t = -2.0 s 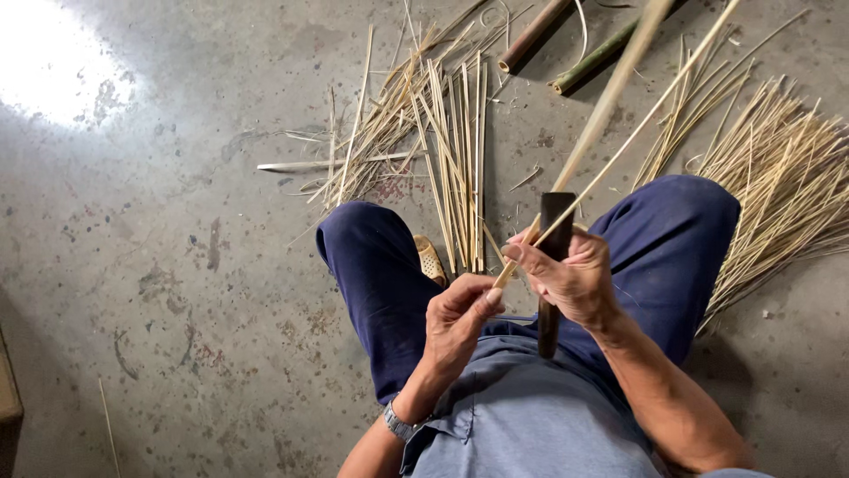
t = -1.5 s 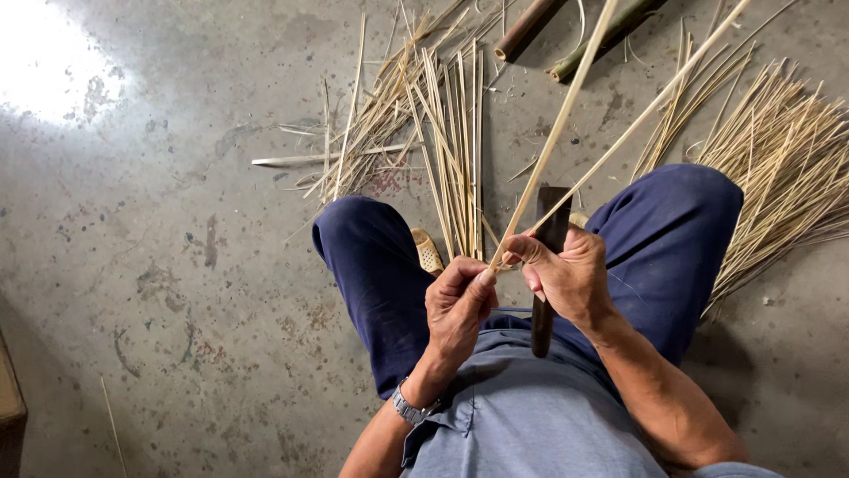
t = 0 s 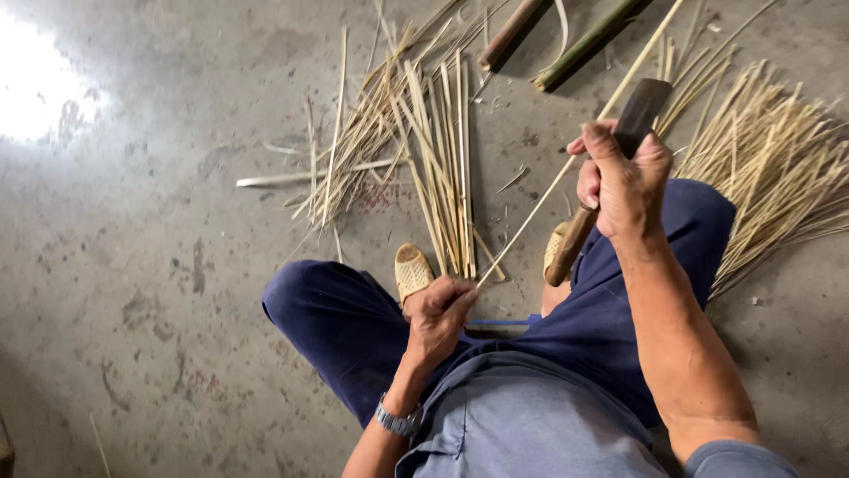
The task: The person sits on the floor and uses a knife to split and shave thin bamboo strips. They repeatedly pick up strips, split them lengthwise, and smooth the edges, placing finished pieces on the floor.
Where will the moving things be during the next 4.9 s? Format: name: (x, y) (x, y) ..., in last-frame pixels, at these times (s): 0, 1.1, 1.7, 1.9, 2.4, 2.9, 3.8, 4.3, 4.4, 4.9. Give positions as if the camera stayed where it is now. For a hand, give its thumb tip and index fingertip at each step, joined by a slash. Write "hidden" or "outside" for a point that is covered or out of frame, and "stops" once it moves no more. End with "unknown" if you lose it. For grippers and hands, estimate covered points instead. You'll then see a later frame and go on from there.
dark broad knife with wooden handle: (621, 153) (588, 169) (465, 166) (499, 123) (629, 212) (523, 254) (496, 311) (481, 344) stops
long thin bamboo strip: (584, 143) (603, 114) (531, 153) (489, 191) (182, 379) (360, 326) (400, 315) (401, 320) (400, 322) (392, 320)
left hand: (471, 295)/(474, 297) (348, 277)/(311, 239) (819, 164)/outside (610, 233)/(692, 183) (411, 302)/(429, 251) (453, 298)/(459, 277) (469, 338)/(455, 311) (467, 351)/(453, 325) stops
right hand: (598, 130)/(593, 138) (581, 123)/(568, 133) (475, 171)/(454, 171) (499, 170)/(474, 172) (622, 206)/(545, 189) (490, 280)/(489, 278) (501, 343)/(483, 317) (496, 357)/(469, 340) stops

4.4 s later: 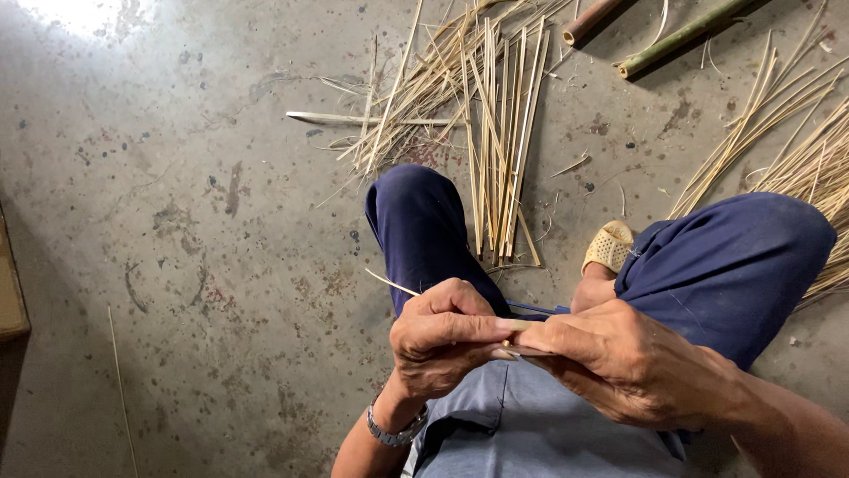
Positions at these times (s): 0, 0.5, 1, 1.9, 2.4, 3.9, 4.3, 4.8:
dark broad knife with wooden handle: (528, 352) (527, 355) (546, 394) (536, 372) (540, 353) (566, 340) (554, 344) (579, 335)
long thin bamboo strip: (444, 308) (437, 304) (431, 303) (430, 303) (484, 337) (537, 335) (558, 339) (581, 333)
left hand: (513, 354)/(505, 324) (512, 357)/(509, 327) (514, 375)/(509, 355) (520, 375)/(511, 349) (507, 348)/(505, 323) (512, 341)/(512, 326) (539, 346)/(537, 326) (505, 337)/(504, 318)
right hand: (543, 367)/(521, 347) (544, 373)/(521, 350) (552, 382)/(539, 355) (566, 379)/(561, 365) (555, 373)/(546, 346) (577, 360)/(559, 337) (567, 361)/(554, 342) (575, 352)/(570, 334)

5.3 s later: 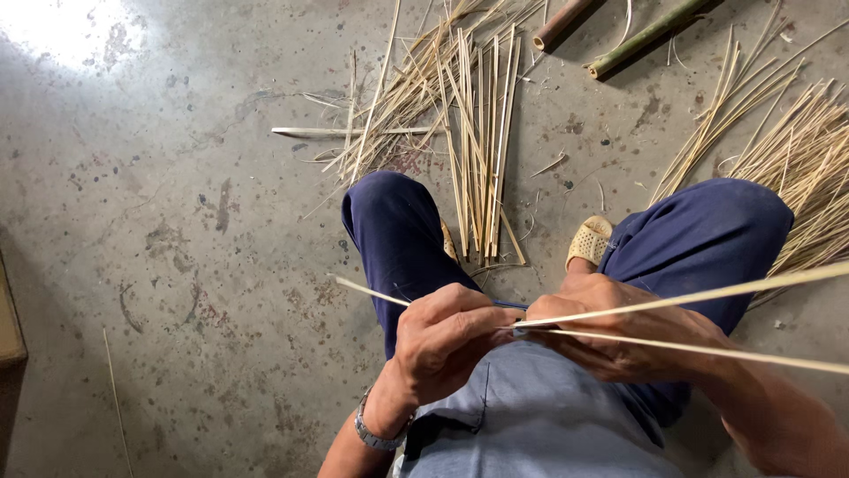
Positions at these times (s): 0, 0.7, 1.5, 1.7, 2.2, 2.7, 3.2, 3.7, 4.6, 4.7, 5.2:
dark broad knife with wooden handle: (535, 327) (548, 320) (548, 314) (541, 317) (550, 308) (537, 317) (549, 311) (531, 308) (537, 301) (531, 302) (544, 298)
long thin bamboo strip: (564, 325) (586, 320) (604, 315) (603, 316) (609, 310) (607, 318) (621, 313) (627, 309) (646, 301) (646, 300) (655, 299)
left hand: (516, 336)/(516, 307) (494, 328)/(497, 311) (490, 320)/(486, 308) (501, 326)/(498, 311) (484, 324)/(485, 290) (504, 324)/(503, 307) (491, 321)/(488, 303) (503, 318)/(497, 303) (500, 316)/(496, 302) (505, 317)/(498, 306) (495, 318)/(496, 301)
right hand: (540, 345)/(549, 335) (547, 340)/(538, 326) (549, 336)/(536, 319) (545, 341)/(530, 324) (557, 335)/(547, 319) (546, 338)/(523, 321) (552, 329)/(536, 314) (542, 331)/(527, 317) (536, 326)/(525, 311) (531, 329)/(521, 315) (545, 323)/(534, 311)

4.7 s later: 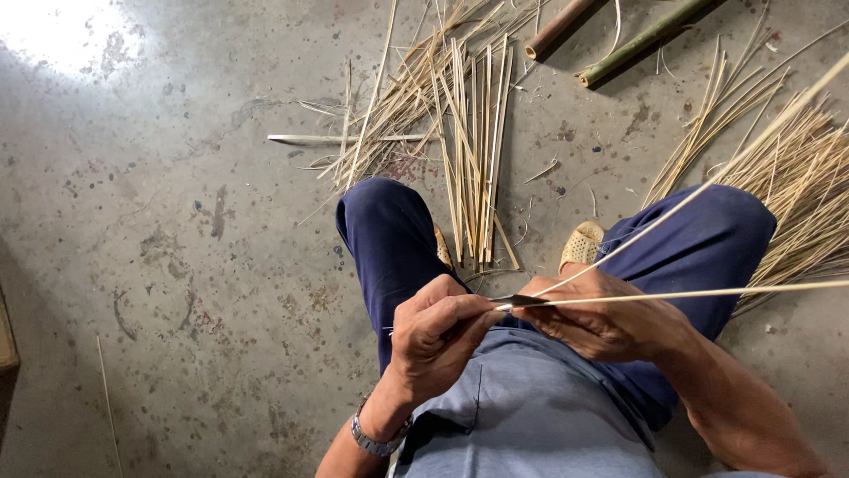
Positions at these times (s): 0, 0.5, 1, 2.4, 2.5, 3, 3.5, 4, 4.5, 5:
dark broad knife with wooden handle: (525, 301) (538, 298) (530, 305) (533, 301) (530, 303) (520, 296) (520, 277) (523, 293) (521, 285) (513, 328)
long thin bamboo strip: (637, 297) (646, 296) (646, 300) (652, 297) (652, 296) (674, 275) (674, 214) (678, 189) (644, 173) (475, 157)
left hand: (499, 316)/(492, 305) (490, 318)/(490, 301) (508, 322)/(505, 293) (496, 318)/(494, 299) (498, 318)/(495, 302) (502, 312)/(501, 276) (498, 304)/(496, 295) (541, 281)/(556, 252) (558, 268)/(563, 255) (498, 183)/(504, 173)
right hand: (526, 329)/(515, 315) (539, 323)/(528, 311) (534, 328)/(523, 314) (534, 327)/(527, 316) (530, 328)/(524, 316) (528, 326)/(510, 313) (522, 301)/(519, 312) (525, 312)/(521, 313) (535, 315)/(534, 320) (518, 344)/(530, 356)

